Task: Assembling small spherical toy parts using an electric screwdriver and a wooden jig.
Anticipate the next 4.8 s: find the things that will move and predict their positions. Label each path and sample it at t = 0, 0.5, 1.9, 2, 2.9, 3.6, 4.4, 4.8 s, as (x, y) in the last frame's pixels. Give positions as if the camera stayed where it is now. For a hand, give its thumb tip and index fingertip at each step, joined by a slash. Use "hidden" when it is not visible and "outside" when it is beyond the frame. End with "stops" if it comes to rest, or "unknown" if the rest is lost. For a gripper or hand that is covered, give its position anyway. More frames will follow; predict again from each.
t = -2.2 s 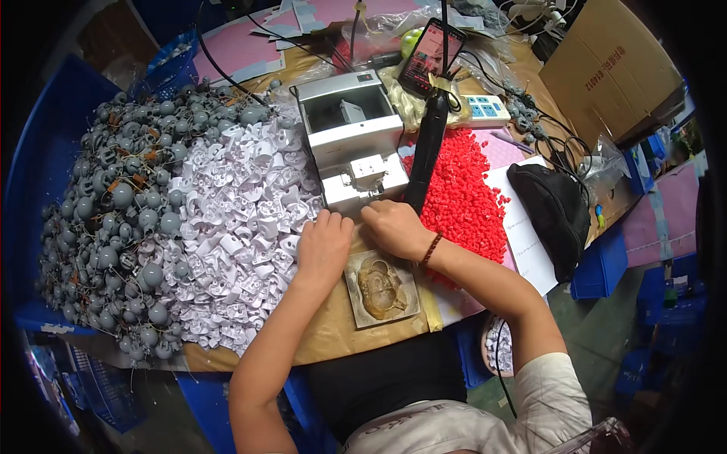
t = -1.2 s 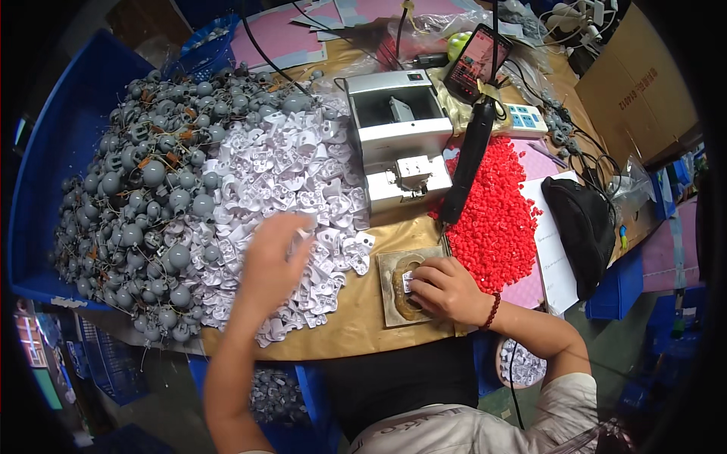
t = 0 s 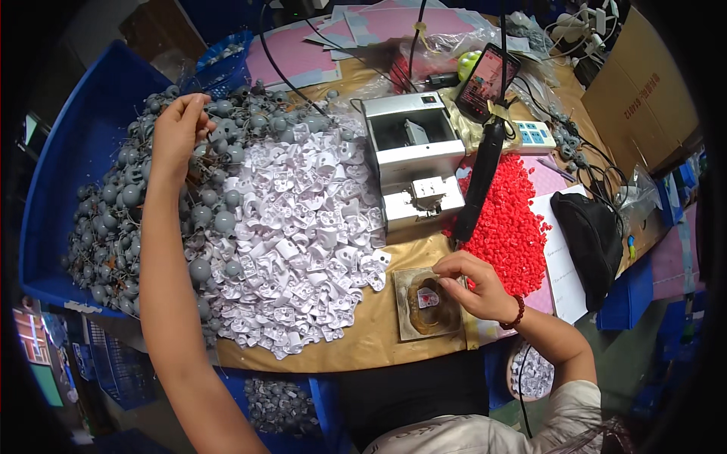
gray spherical toy part with string: hidden (215, 186) (368, 293) (391, 345) (420, 313) (439, 303) (470, 278) (433, 286)
gray spherical toy part with string: hidden (252, 190) (284, 203) stops
left hand: (203, 93)/(211, 101) (160, 130)/(183, 122) (378, 307)/(350, 221) (397, 334)/(388, 279) (411, 337)/(412, 310) (422, 324)/(425, 298) stops
right hand: (443, 283)/(437, 273) (353, 237)/(332, 242) (378, 280)/(344, 262) (417, 302)/(392, 289) (441, 320)/(439, 308) (469, 295)/(458, 282) (465, 288)/(458, 269) (430, 296)/(437, 285)

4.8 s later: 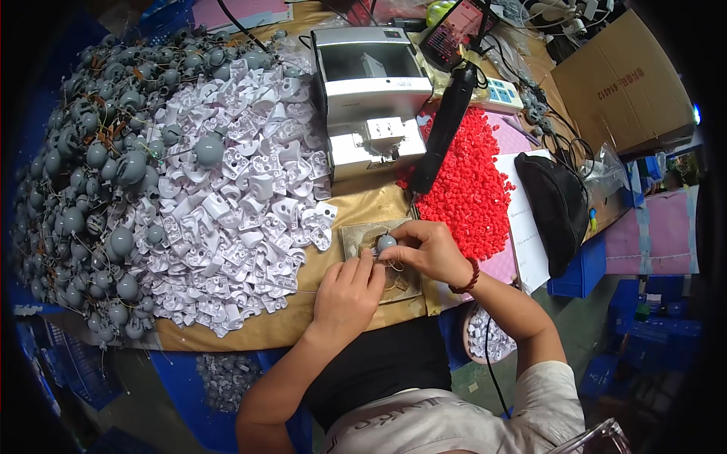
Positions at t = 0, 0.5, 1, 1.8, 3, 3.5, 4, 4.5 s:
black electric screwdriver: (444, 128) (444, 128) (447, 123) (413, 69) (466, 196) (462, 243) (463, 242) (455, 132)
left hand: (370, 284)/(376, 263) (375, 274)/(377, 254) (379, 265)/(380, 243) (379, 267)/(378, 245) (376, 267)/(376, 250) (381, 270)/(381, 243) stops
right hand: (384, 257)/(390, 243) (382, 257)/(391, 230) (433, 127)/(443, 118) (366, 93)/(383, 57) (390, 237)/(405, 156) (381, 273)/(386, 248) (386, 263)/(397, 237) (449, 145)/(450, 128)

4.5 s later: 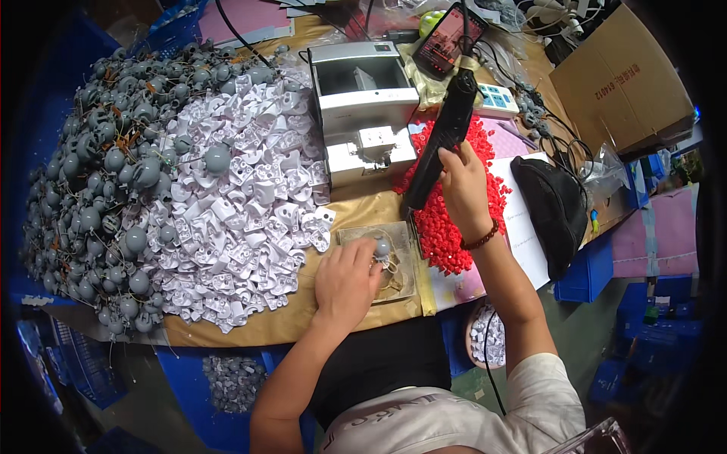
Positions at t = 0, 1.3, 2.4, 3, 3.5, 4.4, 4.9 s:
gray spherical toy part with string: (217, 159) (217, 159) (217, 159) (172, 109) (388, 297) (344, 281) (332, 276)
left hand: (375, 269)/(373, 246) (301, 304)/(300, 282) (375, 273)/(373, 243) (190, 126)/(181, 85) (363, 327)/(417, 297) (369, 311)/(375, 301) (366, 291)/(374, 264)
right hand: (438, 151)/(440, 135) (424, 228)/(422, 224) (380, 271)/(382, 263) (388, 263)/(382, 245) (388, 270)/(368, 230) (390, 276)/(378, 263) (404, 285)/(384, 267)

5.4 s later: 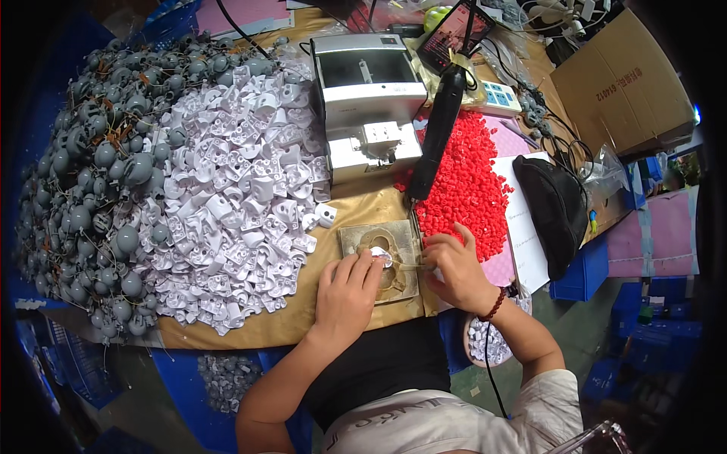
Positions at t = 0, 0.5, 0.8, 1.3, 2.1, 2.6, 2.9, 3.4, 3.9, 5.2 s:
black electric screwdriver: (438, 132) (438, 132) (438, 132) (438, 132) (439, 131) (523, 98) (432, 46) (470, 120) (402, 55) (461, 250)
gray spherical toy part with string: (379, 256) (426, 234) (407, 238) (397, 245) (383, 245) stops
left hand: (365, 283)/(379, 261) (369, 284)/(376, 260) (367, 284)/(378, 262) (369, 286)/(374, 264) (377, 267)/(379, 244) stops
right hand: (431, 272)/(430, 263) (419, 245)/(422, 242) (408, 252)/(398, 229) (402, 251)/(391, 231) (431, 145)/(451, 118) (458, 96)/(479, 59) (377, 59)/(396, 23) (391, 159)/(409, 112) (360, 60)/(378, 43) (387, 269)/(400, 236)

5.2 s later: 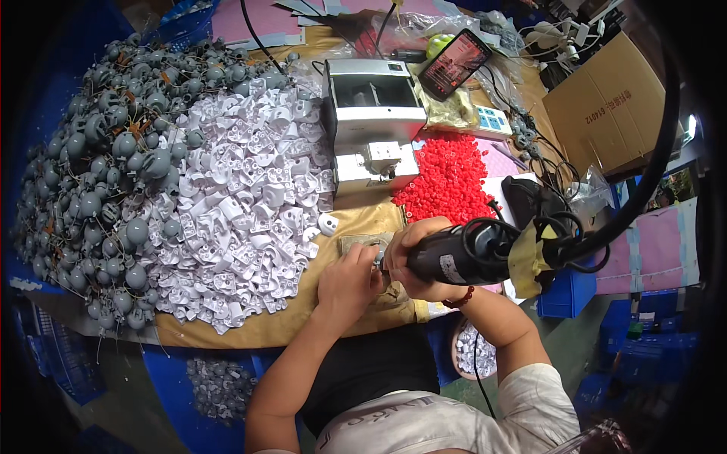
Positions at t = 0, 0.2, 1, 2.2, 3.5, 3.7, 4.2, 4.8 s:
black electric screwdriver: (452, 255) (449, 245) (433, 174) (478, 140) (445, 153) stops
gray spherical toy part with string: (378, 259) (379, 259) (378, 260) (380, 256) (377, 272) (303, 356) hidden hidden
white plastic shell: (327, 224) (327, 224) (327, 224) (327, 224) (327, 224) (327, 224) (327, 224) (368, 248)
left hand: (372, 274)/(373, 250) (373, 273)/(372, 250) (376, 279)/(370, 254) (373, 276)/(369, 257) (365, 290)/(369, 273) (294, 367)/(297, 350) (312, 273)/(319, 255) (364, 254)/(375, 243)
right hand: (386, 272)/(400, 242) (383, 269)/(392, 240) (390, 200)/(403, 153) (447, 132)/(456, 130) (402, 219)/(396, 215) (417, 229)/(416, 221) (408, 233)/(407, 230) (409, 129)/(411, 121)

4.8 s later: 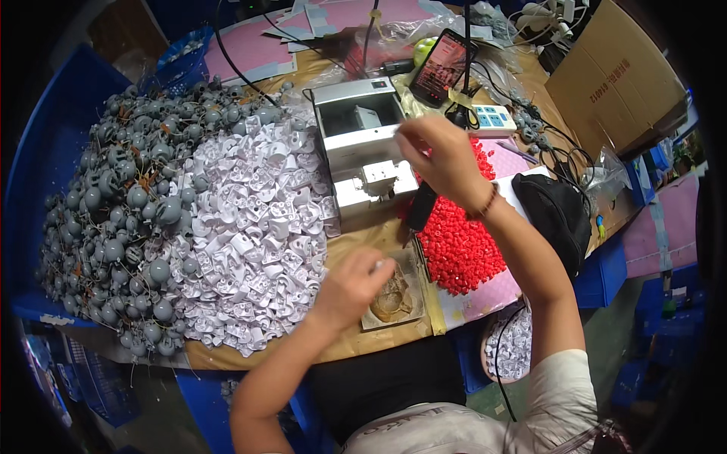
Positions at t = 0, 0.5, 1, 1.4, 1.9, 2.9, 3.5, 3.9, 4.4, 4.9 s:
white plastic shell: (378, 267) (396, 281) (391, 282) (386, 283) (388, 281) (387, 284) (384, 281) (389, 281) (389, 282) (383, 282)
gray spherical toy part with string: hidden hidden hidden hidden (84, 134) (376, 338) (382, 322) (409, 302) (441, 276) (395, 279)
left hand: (375, 273)/(384, 262) (390, 301)/(395, 290) (302, 248)/(298, 230) (144, 188)/(148, 176) (97, 163)/(103, 155) (390, 342)/(385, 328) (385, 325)/(383, 310) (380, 310)/(388, 282) (379, 308)/(386, 285) (380, 308)/(383, 290)
right hand: (403, 146)/(403, 138) (451, 233)/(450, 230) (449, 248)/(443, 239) (398, 298)/(391, 290) (399, 294)/(390, 285) (407, 315)/(399, 302) (403, 303)/(394, 289) (425, 297)/(410, 282) (442, 289)/(439, 276) (400, 291)/(388, 268)

